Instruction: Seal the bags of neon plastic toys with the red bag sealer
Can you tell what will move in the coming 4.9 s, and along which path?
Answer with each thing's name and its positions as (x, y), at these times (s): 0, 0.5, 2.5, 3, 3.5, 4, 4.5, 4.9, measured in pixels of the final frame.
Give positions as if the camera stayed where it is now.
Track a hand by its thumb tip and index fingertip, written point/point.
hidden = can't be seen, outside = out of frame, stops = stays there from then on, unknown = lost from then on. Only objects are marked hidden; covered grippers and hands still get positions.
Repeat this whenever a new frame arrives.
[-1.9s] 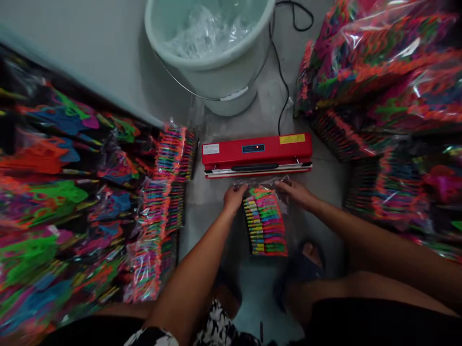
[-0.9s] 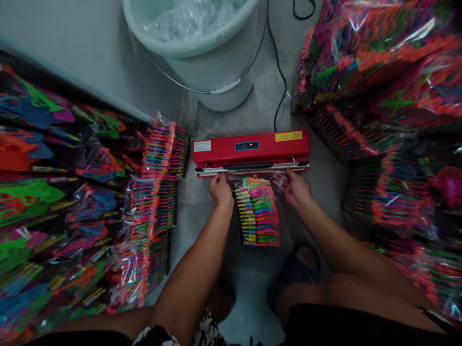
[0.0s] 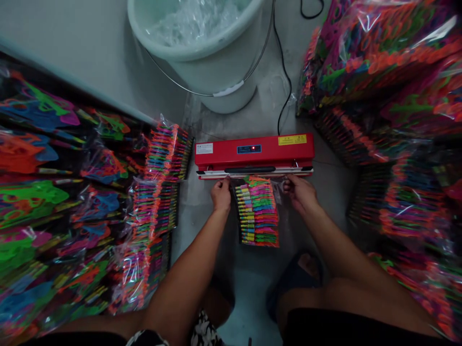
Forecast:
right hand: (286, 173)/(288, 178) (273, 170)/(275, 172) (257, 194)/(263, 179) (254, 195)/(263, 182) (266, 188)/(270, 179) (261, 172)/(267, 173) (259, 174)/(264, 176) (259, 174)/(263, 176)

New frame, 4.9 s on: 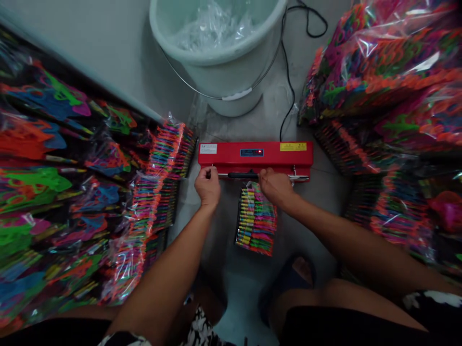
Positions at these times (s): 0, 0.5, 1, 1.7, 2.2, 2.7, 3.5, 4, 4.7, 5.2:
clear bag of neon toys: (257, 220) (257, 220) (257, 220) (257, 220) (258, 221) (261, 251) stops
left hand: (213, 168)/(215, 169) (215, 160)/(216, 160) (218, 164)/(220, 164) (219, 165)/(221, 165) (235, 192)/(236, 195) (232, 216)/(234, 214) (256, 177)/(255, 179) (256, 184)/(253, 185) (269, 183)/(265, 190) (238, 177)/(232, 175)
right hand: (260, 176)/(263, 178) (260, 176)/(262, 178) (260, 176)/(262, 178) (259, 175)/(262, 178) (275, 195)/(284, 189) (270, 222)/(271, 227) (288, 181)/(284, 183) (289, 179)/(283, 183) (273, 207)/(270, 214) (270, 210)/(267, 215)

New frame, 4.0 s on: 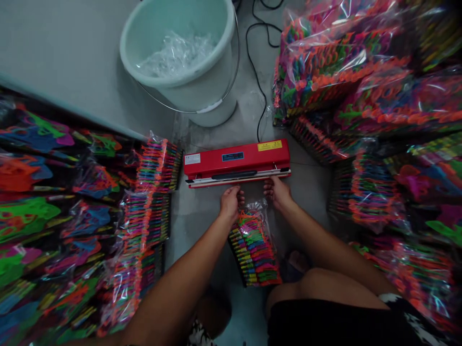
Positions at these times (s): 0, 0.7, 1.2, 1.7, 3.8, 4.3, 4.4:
clear bag of neon toys: (255, 248) (254, 249) (254, 250) (253, 250) (271, 232) (197, 258) (155, 273)
left hand: (240, 186)/(238, 188) (252, 183)/(250, 190) (223, 182)/(218, 181) (240, 202)/(239, 201) (223, 259)/(240, 235) (228, 269)/(235, 224) (190, 298)/(202, 238)
right hand: (272, 177)/(266, 181) (259, 206)/(258, 213) (258, 209)/(256, 215) (258, 203)/(257, 209) (261, 226)/(281, 241) unknown

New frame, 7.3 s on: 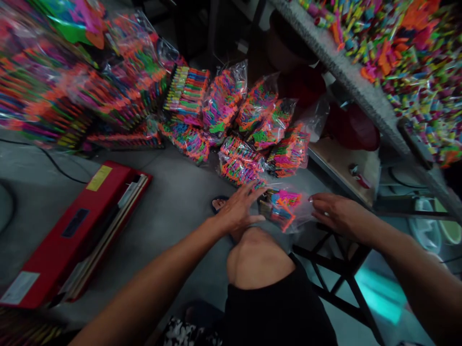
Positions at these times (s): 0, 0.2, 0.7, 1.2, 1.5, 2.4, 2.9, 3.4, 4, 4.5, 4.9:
clear bag of neon toys: (284, 208) (267, 204) (208, 219) (147, 252) (130, 262) (139, 238) (161, 249) (161, 245) (155, 242) (147, 247) (153, 245)
left hand: (262, 221)/(265, 190) (250, 217)/(260, 186) (175, 250)/(185, 231) (97, 297)/(98, 282) (66, 332)/(64, 334) (100, 266)/(115, 250) (102, 262)/(122, 255) (94, 261)/(106, 262) (103, 260)/(115, 259) (92, 272)/(92, 281) (111, 256)/(119, 256)
right hand: (312, 212)/(311, 214) (298, 215)/(297, 219) (227, 242)/(217, 250) (171, 247)/(189, 240) (153, 231)/(170, 213) (135, 216)/(139, 208) (134, 206)/(145, 200) (133, 211)/(143, 212) (131, 210)/(138, 209) (133, 206)/(136, 204) (102, 238)/(111, 227)

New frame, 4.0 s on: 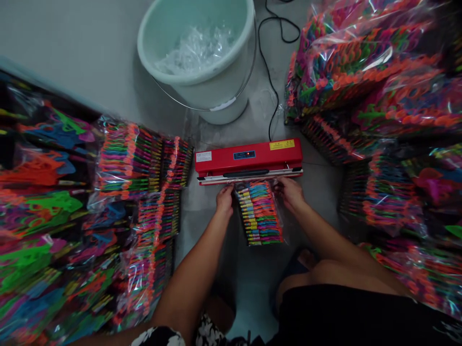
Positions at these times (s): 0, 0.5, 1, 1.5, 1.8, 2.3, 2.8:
left hand: (235, 182)/(234, 187) (224, 180)/(220, 183) (240, 187)/(237, 188) (220, 181)/(219, 180) (228, 174)/(222, 177) (226, 177)/(220, 174) (229, 175)/(224, 174)
right hand: (276, 177)/(278, 180) (281, 176)/(284, 178) (251, 174)/(257, 171) (252, 176)/(256, 177) stops

